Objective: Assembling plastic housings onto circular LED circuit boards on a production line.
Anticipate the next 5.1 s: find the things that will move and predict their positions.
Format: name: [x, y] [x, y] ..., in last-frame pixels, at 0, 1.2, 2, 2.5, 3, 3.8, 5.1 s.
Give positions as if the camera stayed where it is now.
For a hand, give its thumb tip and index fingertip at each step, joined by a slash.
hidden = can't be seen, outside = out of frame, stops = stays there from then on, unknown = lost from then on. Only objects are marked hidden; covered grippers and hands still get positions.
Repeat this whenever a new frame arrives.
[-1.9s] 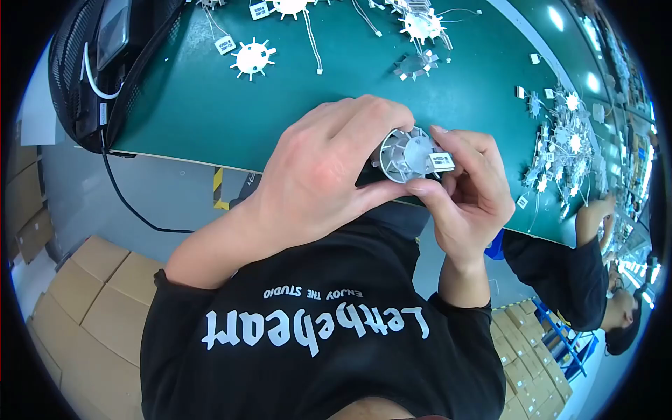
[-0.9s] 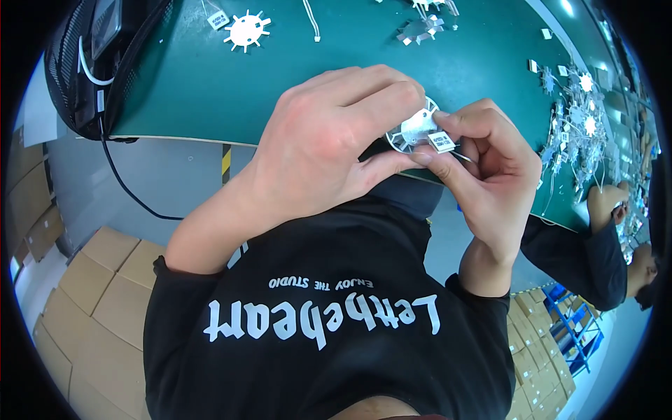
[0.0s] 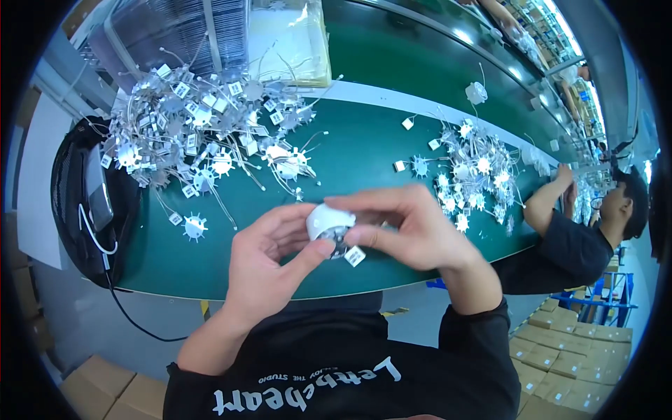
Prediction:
white round plastic housing: [330, 226] [315, 259] [303, 259] [277, 269] [277, 269] [308, 261] [332, 273]
spoked LED circuit board with wires: [297, 194] [297, 194] [297, 194] [272, 198] [305, 244] [320, 256] [339, 270]
white round plastic housing: hidden [315, 259] [303, 259] [277, 269] [277, 269] [308, 261] [332, 273]
left hand: [330, 249]/[316, 200] [321, 271]/[306, 218] [314, 270]/[304, 238] [296, 264]/[257, 226] [282, 266]/[288, 232] [311, 279]/[299, 247] [339, 292]/[334, 265]
right hand: [350, 237]/[329, 198] [342, 275]/[304, 256] [360, 238]/[344, 235] [293, 180]/[264, 182] [319, 262]/[315, 221] [327, 274]/[323, 252] [343, 288]/[325, 243]

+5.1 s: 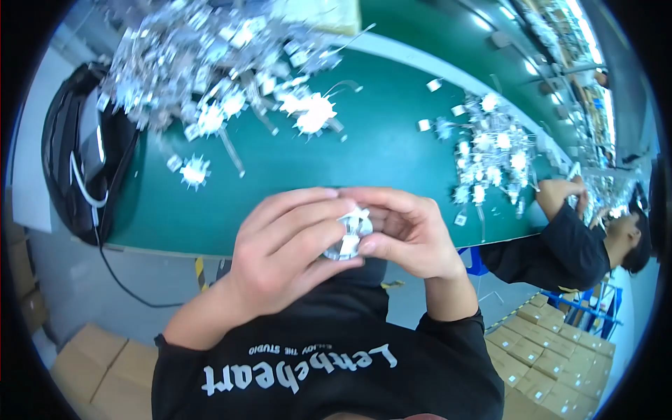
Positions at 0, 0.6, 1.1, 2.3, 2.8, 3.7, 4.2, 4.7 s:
white round plastic housing: [346, 233] [472, 2] hidden hidden hidden hidden hidden hidden
white round plastic housing: hidden hidden hidden [310, 214] [304, 217] [274, 238] [289, 226] [301, 217]
spoked LED circuit board with wires: [314, 112] [314, 112] [314, 112] [314, 112] [314, 112] [290, 117] [335, 232] [331, 205]
white round plastic housing: [346, 233] [472, 2] hidden hidden hidden hidden hidden hidden
left hand: [351, 256]/[353, 223] [364, 218]/[365, 171] [365, 230]/[369, 210] [323, 227]/[313, 174] [315, 242]/[301, 196] [308, 280]/[276, 215] [284, 261]/[312, 217] [309, 243]/[294, 186]
right hand: [358, 251]/[342, 199] [487, 5]/[463, 0] [478, 38]/[482, 19] [346, 221]/[337, 194] [345, 215]/[340, 213] [289, 121]/[272, 105] [350, 228]/[343, 225] [326, 236]/[325, 201]

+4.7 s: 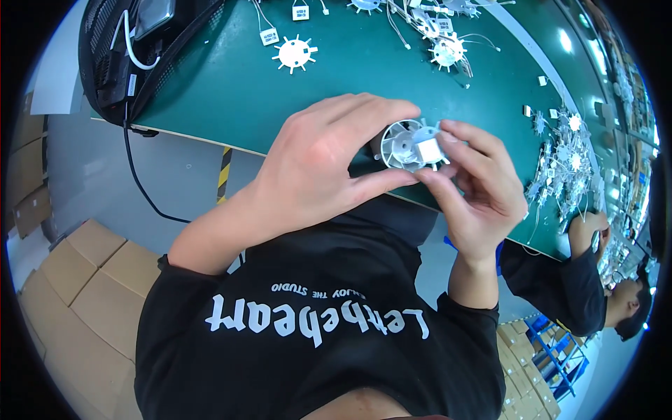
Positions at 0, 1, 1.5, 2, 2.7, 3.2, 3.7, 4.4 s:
white round plastic housing: [403, 146] [407, 147] [455, 131] [598, 45] hidden hidden hidden hidden
spoked LED circuit board with wires: [428, 146] [409, 149] [449, 150] hidden hidden hidden hidden hidden
white round plastic housing: hidden hidden hidden hidden [460, 128] [427, 151] stops
spoked LED circuit board with wires: [447, 51] [447, 51] [447, 51] [447, 51] [447, 51] [447, 51] [447, 51] [453, 67]
left hand: [397, 178]/[414, 109] [400, 177]/[410, 131] [458, 167]/[448, 99] [451, 165]/[472, 131] [436, 161]/[463, 106] [409, 172]/[450, 123] [413, 180]/[445, 137] [412, 141]/[402, 113]
right hand: [418, 176]/[439, 138] [439, 171]/[441, 156] [475, 158]/[469, 103] [604, 66]/[610, 66] [491, 154]/[460, 123] [452, 179]/[453, 169] [474, 68]/[478, 49] [488, 64]/[485, 46]

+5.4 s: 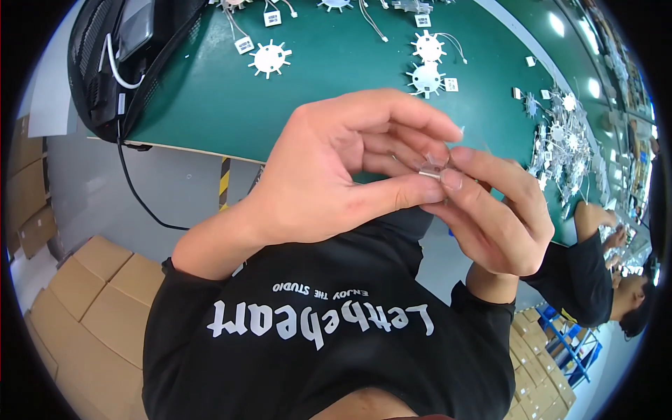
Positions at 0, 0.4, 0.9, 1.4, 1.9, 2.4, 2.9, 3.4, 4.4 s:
white round plastic housing: [413, 150] [413, 151] [413, 153] [415, 153] [412, 151] [469, 134] outside hidden hidden
spoked LED circuit board with wires: [435, 163] [425, 150] [415, 156] [421, 152] [415, 149] [474, 155] hidden hidden hidden
white round plastic housing: hidden hidden hidden hidden hidden hidden outside outside [427, 156]
left hand: [433, 200]/[451, 121] [404, 181]/[427, 119] [402, 176]/[412, 137] [405, 177]/[415, 135] [406, 176]/[416, 133] [468, 173]/[461, 102] [412, 162]/[425, 134] [400, 170]/[407, 149] [399, 178]/[442, 140]
right hand: [432, 196]/[457, 167] [417, 178]/[437, 140] [414, 185]/[428, 148] [420, 177]/[433, 145] [438, 172]/[442, 154] [470, 182]/[472, 108] unknown

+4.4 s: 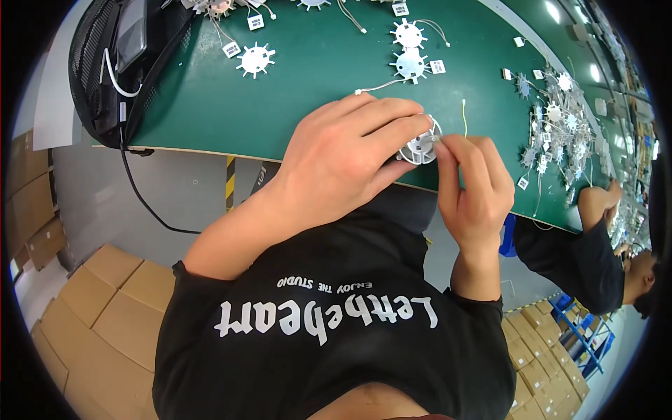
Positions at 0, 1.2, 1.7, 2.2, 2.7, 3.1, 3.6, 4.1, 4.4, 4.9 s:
white round plastic housing: [418, 140] [413, 122] [411, 119] [408, 115] [413, 138] [411, 139] [408, 137] [445, 130] [456, 11] hidden
spoked LED circuit board with wires: [410, 65] [443, 61] [452, 133] [460, 126] [420, 136] [415, 138] [412, 137] [452, 152] [471, 17] hidden
left hand: [392, 163]/[429, 120] [403, 153]/[413, 93] [423, 75]/[456, 88] [421, 141]/[433, 70] [401, 162]/[417, 107] [404, 166]/[411, 118] [405, 164]/[409, 116] [450, 170]/[445, 106] [450, 114]/[433, 65] [431, 150]/[446, 118]
right hand: [443, 146]/[446, 142] [469, 48]/[455, 24] [555, 153]/[515, 132] [440, 156]/[474, 125] [422, 162]/[438, 131] [419, 164]/[431, 138] [442, 156]/[444, 143] [458, 162]/[459, 109] [491, 24]/outside outside

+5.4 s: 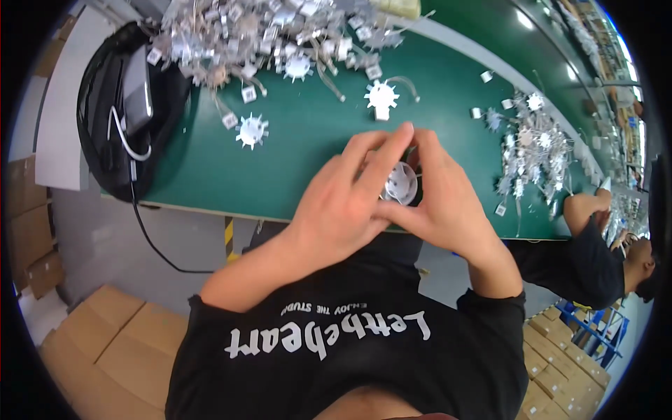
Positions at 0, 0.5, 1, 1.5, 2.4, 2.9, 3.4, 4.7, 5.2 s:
white round plastic housing: [400, 184] [378, 204] [370, 195] [364, 196] [364, 196] [364, 196] [366, 196] [390, 182] outside
spoked LED circuit board with wires: [381, 97] [381, 97] [381, 97] [381, 96] [385, 161] [414, 172] [375, 193] [391, 202] hidden
left hand: [397, 211]/[408, 133] [380, 209]/[398, 156] [370, 210]/[388, 162] [371, 213]/[383, 149] [378, 181]/[387, 112] [376, 221]/[376, 141] [367, 211]/[363, 178] [397, 221]/[394, 169] [384, 159]/[370, 104]
right hand: [385, 191]/[404, 139] [396, 209]/[400, 206] [406, 167]/[408, 163] [411, 82]/[409, 72] [452, 139]/[468, 114] [401, 216]/[417, 176] [381, 216]/[386, 183] [404, 213]/[400, 165] outside

